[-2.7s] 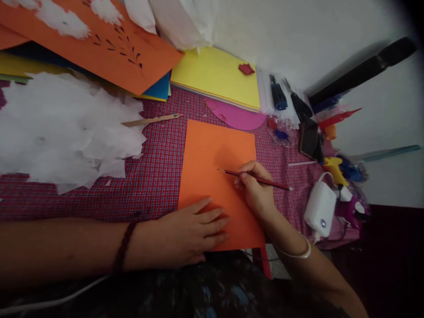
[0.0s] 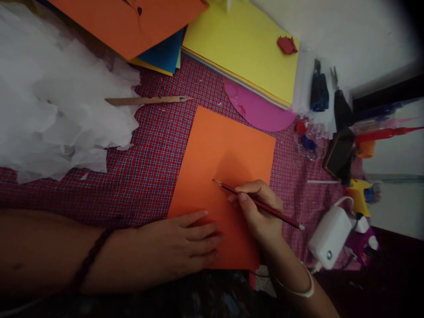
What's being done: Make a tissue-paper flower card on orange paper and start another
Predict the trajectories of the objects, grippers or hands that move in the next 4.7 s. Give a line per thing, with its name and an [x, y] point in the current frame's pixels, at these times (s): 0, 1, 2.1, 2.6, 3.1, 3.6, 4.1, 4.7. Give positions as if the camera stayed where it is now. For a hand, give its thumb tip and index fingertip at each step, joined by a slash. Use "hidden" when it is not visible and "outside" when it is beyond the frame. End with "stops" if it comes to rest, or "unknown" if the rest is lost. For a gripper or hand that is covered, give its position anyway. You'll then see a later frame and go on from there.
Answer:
red and black pencil: [258, 204] [269, 199] [289, 243] [276, 228] [287, 236] [284, 235] [301, 246] [264, 184]
right hand: [238, 193]/[235, 193] [252, 188]/[250, 188] [278, 226]/[270, 219] [264, 216]/[267, 207] [281, 225]/[263, 224] [279, 225]/[262, 223] [299, 236]/[274, 219] [242, 173]/[239, 175]

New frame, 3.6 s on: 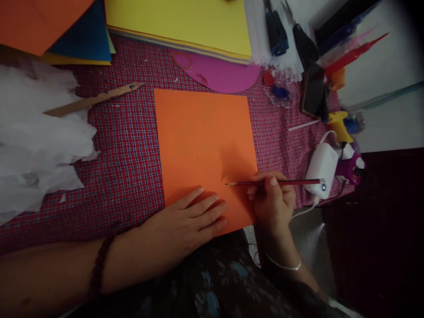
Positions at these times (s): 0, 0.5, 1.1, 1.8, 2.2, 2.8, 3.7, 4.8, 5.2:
red and black pencil: [275, 183] [287, 184] [242, 144] [244, 149] [290, 127] [279, 143] [276, 145] [269, 137] [271, 150]
right hand: [269, 176]/[254, 181] [282, 176]/[260, 172] [220, 142]/[218, 145] [219, 149]/[216, 151] [268, 127]/[265, 127] [258, 141]/[254, 143] [254, 143]/[250, 146] [257, 131]/[252, 131] [259, 142]/[254, 147]

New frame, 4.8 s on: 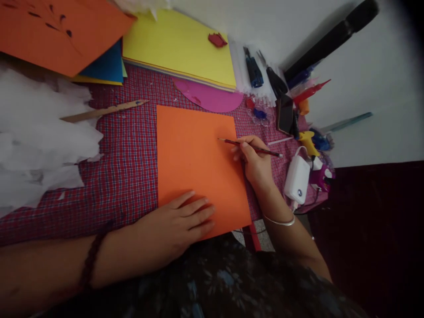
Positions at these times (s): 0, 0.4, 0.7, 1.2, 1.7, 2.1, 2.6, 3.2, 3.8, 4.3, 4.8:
red and black pencil: [250, 148] [252, 158] [251, 175] [245, 205] [228, 248] [252, 209] [228, 148] [259, 150] [233, 158] [224, 160] [227, 158]
left hand: [196, 243]/[213, 226] [194, 243]/[214, 226] [192, 241]/[213, 227] [195, 271]/[218, 251] [149, 240]/[156, 211] [152, 239]/[161, 214] [151, 235]/[159, 212] stops
right hand: [241, 142]/[237, 143] [242, 151]/[239, 156] [240, 170]/[236, 175] [232, 200]/[230, 197] [212, 257]/[214, 244] [236, 212]/[232, 205] [222, 144]/[217, 143] [260, 142]/[256, 147] [234, 159]/[224, 150] [226, 166]/[212, 150] [228, 161]/[216, 150]

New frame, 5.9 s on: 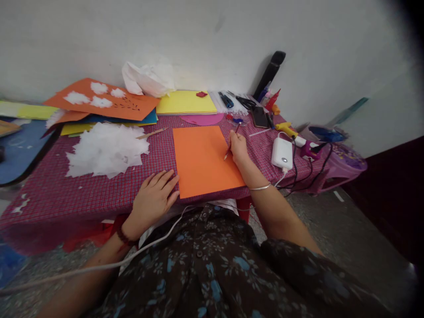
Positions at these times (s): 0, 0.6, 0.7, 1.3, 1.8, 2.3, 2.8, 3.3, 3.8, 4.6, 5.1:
red and black pencil: [232, 141] [246, 157] [244, 154] [209, 131] [213, 132] [218, 139] [226, 149] [245, 159] [255, 164] [228, 140] [232, 140]
right hand: [229, 126]/[231, 139] [239, 145]/[241, 157] [239, 140]/[239, 152] [207, 127]/[206, 131] [210, 128]/[211, 133] [214, 137]/[215, 140] [222, 145]/[225, 149] [241, 157]/[240, 161] [255, 153]/[252, 160] [229, 140]/[227, 138] [233, 138]/[230, 139]

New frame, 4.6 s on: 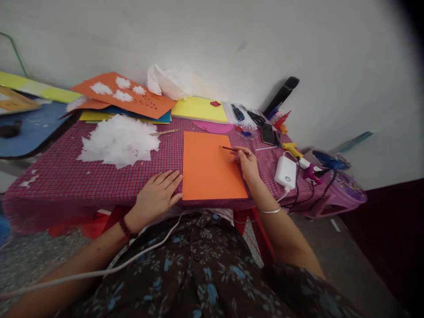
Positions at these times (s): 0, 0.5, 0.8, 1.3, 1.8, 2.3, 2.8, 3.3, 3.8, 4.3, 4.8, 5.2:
red and black pencil: [237, 150] [240, 151] [239, 151] [239, 151] [239, 153] [240, 152] [245, 154] [244, 152] [248, 153] [238, 149] stops
left hand: [181, 192]/[183, 177] [181, 192]/[183, 177] [181, 192]/[183, 177] [181, 192]/[183, 177] [181, 192]/[183, 177] [181, 192]/[183, 177] [181, 192]/[183, 177] [181, 191]/[183, 177] [189, 187]/[191, 177] [223, 201]/[229, 190] [222, 186]/[227, 185] [221, 189]/[226, 189]
right hand: [238, 150]/[236, 149] [242, 149]/[239, 150] [240, 150]/[237, 149] [247, 147]/[241, 151] [246, 147]/[241, 151] [248, 146]/[241, 152] [247, 147]/[244, 152] [245, 147]/[242, 152] [248, 145]/[249, 151] [228, 148]/[226, 150] [229, 154]/[228, 154] [228, 153]/[227, 153]

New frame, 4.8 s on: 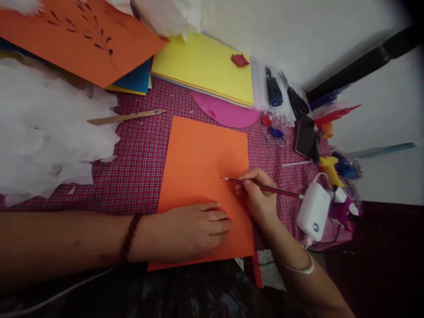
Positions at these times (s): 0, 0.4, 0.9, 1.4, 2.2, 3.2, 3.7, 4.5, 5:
red and black pencil: [262, 187] [261, 191] [263, 192] [262, 192] [260, 165] [256, 159] [245, 149] stops
left hand: [218, 244]/[226, 237] [216, 246]/[223, 240] [216, 247]/[222, 241] [216, 247]/[223, 241] [215, 246]/[224, 244] [205, 252]/[222, 241] [176, 297]/[207, 272] [167, 190]/[171, 166] [163, 190]/[164, 163]
right hand: [243, 180]/[241, 182] [240, 179]/[239, 182] [241, 180]/[238, 181] [241, 180]/[238, 182] [272, 171]/[261, 162] [255, 169]/[252, 160] [253, 166]/[247, 160] [260, 157]/[253, 155] [265, 158]/[257, 154]

